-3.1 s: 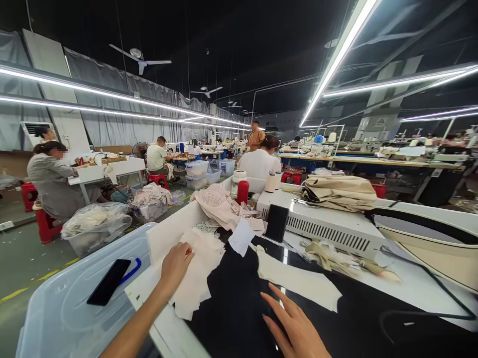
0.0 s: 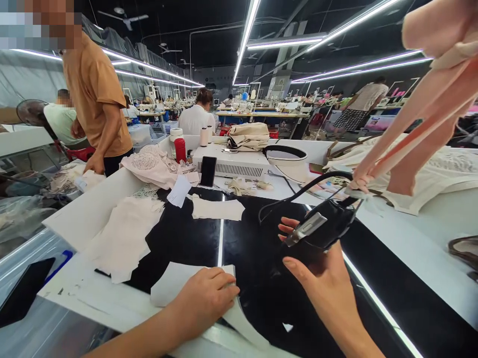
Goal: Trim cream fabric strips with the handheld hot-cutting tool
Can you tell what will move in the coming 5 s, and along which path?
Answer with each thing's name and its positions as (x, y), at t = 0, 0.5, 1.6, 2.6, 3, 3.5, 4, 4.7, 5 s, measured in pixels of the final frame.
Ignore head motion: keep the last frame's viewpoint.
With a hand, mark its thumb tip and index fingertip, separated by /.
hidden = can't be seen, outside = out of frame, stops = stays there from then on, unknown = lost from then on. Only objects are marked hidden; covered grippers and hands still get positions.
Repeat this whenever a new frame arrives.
black handheld hot-cutting tool: (320, 227) (277, 220) (265, 221) (266, 221) (267, 220) (267, 219) (267, 219) (262, 218) (261, 219)
left hand: (233, 297)/(239, 294) (238, 295)/(239, 285) (237, 294)/(238, 284) (236, 292)/(237, 281) (235, 293)/(237, 282) (232, 294)/(236, 281) (228, 288)/(235, 281) stops
right hand: (279, 249)/(293, 223) (254, 224)/(270, 214) (247, 228)/(259, 214) (246, 227)/(259, 214) (245, 226)/(257, 219) (242, 227)/(255, 220) (241, 226)/(252, 222) (237, 227)/(246, 224) (237, 226)/(245, 225)

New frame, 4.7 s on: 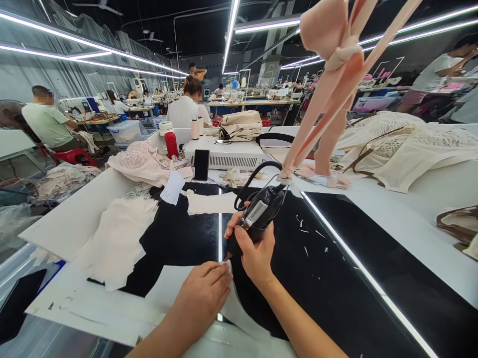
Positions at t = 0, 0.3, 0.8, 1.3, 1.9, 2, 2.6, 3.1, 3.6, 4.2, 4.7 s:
black handheld hot-cutting tool: (258, 213) (256, 213) (305, 241) (295, 244) (290, 247) (289, 247) (294, 253) (298, 254) (298, 256) (282, 239) (268, 238)
cream fabric strip: (197, 290) (198, 291) (183, 277) (181, 276) (179, 276) (179, 276) (179, 276) (179, 273) stops
left hand: (227, 285)/(236, 274) (228, 285)/(236, 275) (204, 271)/(212, 261) (237, 310)/(238, 296) (232, 308)/(236, 295) (233, 307)/(237, 295) (231, 306)/(237, 294) (217, 300)/(224, 290) (221, 298)/(226, 287) stops
right hand: (233, 222)/(242, 218) (233, 221)/(241, 219) (268, 246)/(281, 229) (261, 252)/(272, 240) (255, 254)/(268, 237) (255, 253)/(265, 241) (261, 261)/(270, 245) (263, 262)/(274, 241) (266, 259)/(274, 239) (253, 246)/(263, 228) (239, 243)/(251, 227)

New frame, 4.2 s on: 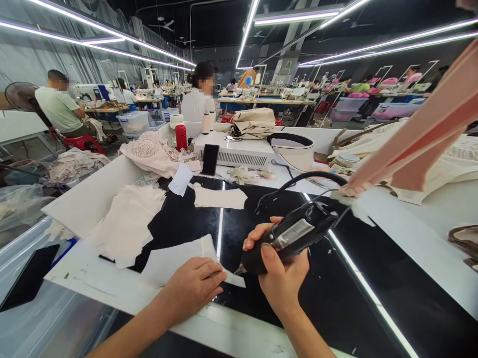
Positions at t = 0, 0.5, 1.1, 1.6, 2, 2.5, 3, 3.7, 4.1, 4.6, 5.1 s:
black handheld hot-cutting tool: (291, 235) (277, 232) (286, 235) (280, 242) (295, 247) (296, 232) (287, 225) (264, 218) (262, 218) (266, 223) (263, 223)
cream fabric strip: (182, 259) (183, 259) (182, 258) (182, 258) (183, 257) (204, 256) (203, 286) (196, 286) stops
left hand: (222, 285)/(228, 276) (222, 285)/(228, 277) (221, 285)/(227, 276) (221, 285)/(228, 276) (220, 285)/(227, 276) (202, 264)/(211, 261) (217, 267)/(224, 263) (214, 274)/(216, 263) (215, 276)/(216, 264) (215, 282)/(218, 264) (214, 285)/(221, 263)
right hand: (261, 238)/(272, 223) (247, 235)/(260, 221) (257, 238)/(269, 225) (250, 243)/(262, 229) (262, 247)/(274, 232) (264, 234)/(276, 222) (258, 229)/(268, 226) (240, 224)/(249, 221) (240, 223)/(247, 220) (239, 229)/(246, 225) (238, 230)/(245, 223)

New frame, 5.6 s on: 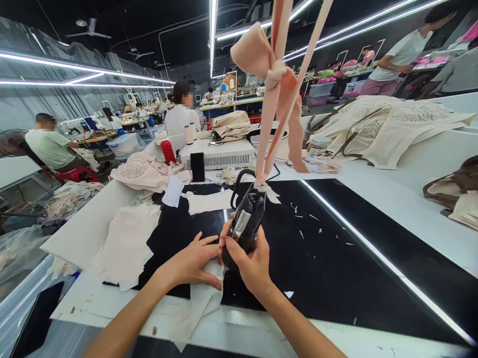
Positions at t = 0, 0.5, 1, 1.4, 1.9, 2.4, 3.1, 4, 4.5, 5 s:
black handheld hot-cutting tool: (245, 223) (261, 222) (269, 222) (280, 232) (289, 237) (255, 208) (243, 207) (243, 213) (255, 216) (244, 216)
cream fabric strip: (204, 296) (208, 284) (206, 275) (210, 276) (209, 280) (211, 280) (209, 282) (206, 280) (208, 280) (204, 281)
left hand: (220, 295)/(226, 265) (207, 284)/(217, 279) (197, 258)/(210, 256) (210, 254)/(219, 254) (207, 258)/(215, 260) (209, 258)/(216, 260) (207, 259)/(217, 259) (207, 261)/(215, 260) (215, 268)/(221, 267) (212, 271)/(220, 268)
right hand: (224, 234)/(229, 224) (233, 230)/(241, 215) (236, 234)/(244, 216) (247, 240)/(254, 222) (252, 241)/(257, 224) (221, 212)/(231, 200) (214, 213)/(222, 202) (217, 216)/(224, 208) (226, 221)/(234, 215) (218, 221)/(228, 215)

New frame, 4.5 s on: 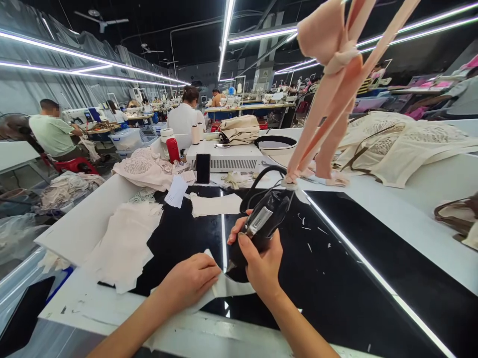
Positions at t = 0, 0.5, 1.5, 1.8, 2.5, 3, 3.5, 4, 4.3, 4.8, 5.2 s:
black handheld hot-cutting tool: (263, 225) (250, 223) (282, 234) (297, 244) (271, 239) (266, 235) (292, 215) (317, 195) stops
cream fabric strip: (209, 287) (204, 288) (203, 284) (193, 281) (192, 282) (192, 279) (180, 277) (214, 234) (220, 206) (220, 207) (214, 205)
left hand: (217, 276)/(223, 274) (214, 278)/(222, 276) (216, 281)/(224, 279) (229, 290)/(236, 293) (225, 295)/(236, 293) (227, 294)/(236, 294) (228, 265)/(224, 265) (209, 208)/(214, 203) (202, 194)/(204, 191) (208, 203)/(204, 201) (190, 202)/(190, 201)
right hand: (236, 229)/(245, 222) (227, 228)/(237, 222) (250, 238)/(261, 228) (259, 249)/(272, 236) (242, 243)/(253, 234) (237, 236)/(248, 228) unknown

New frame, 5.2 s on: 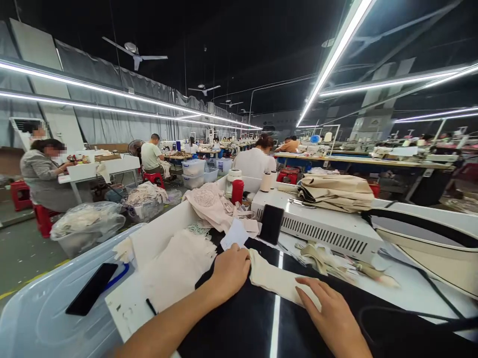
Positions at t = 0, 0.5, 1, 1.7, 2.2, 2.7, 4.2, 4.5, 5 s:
cream fabric strip: hidden (186, 277) (201, 298) outside (219, 296) outside outside outside outside
left hand: (245, 259)/(246, 257) (188, 254)/(188, 253) (216, 281)/(209, 283) (260, 341)/(257, 349) (275, 340)/(276, 334) outside outside outside/(248, 354) outside
right hand: (298, 288)/(294, 282) (272, 308)/(267, 307) (252, 326)/(255, 293) outside unknown

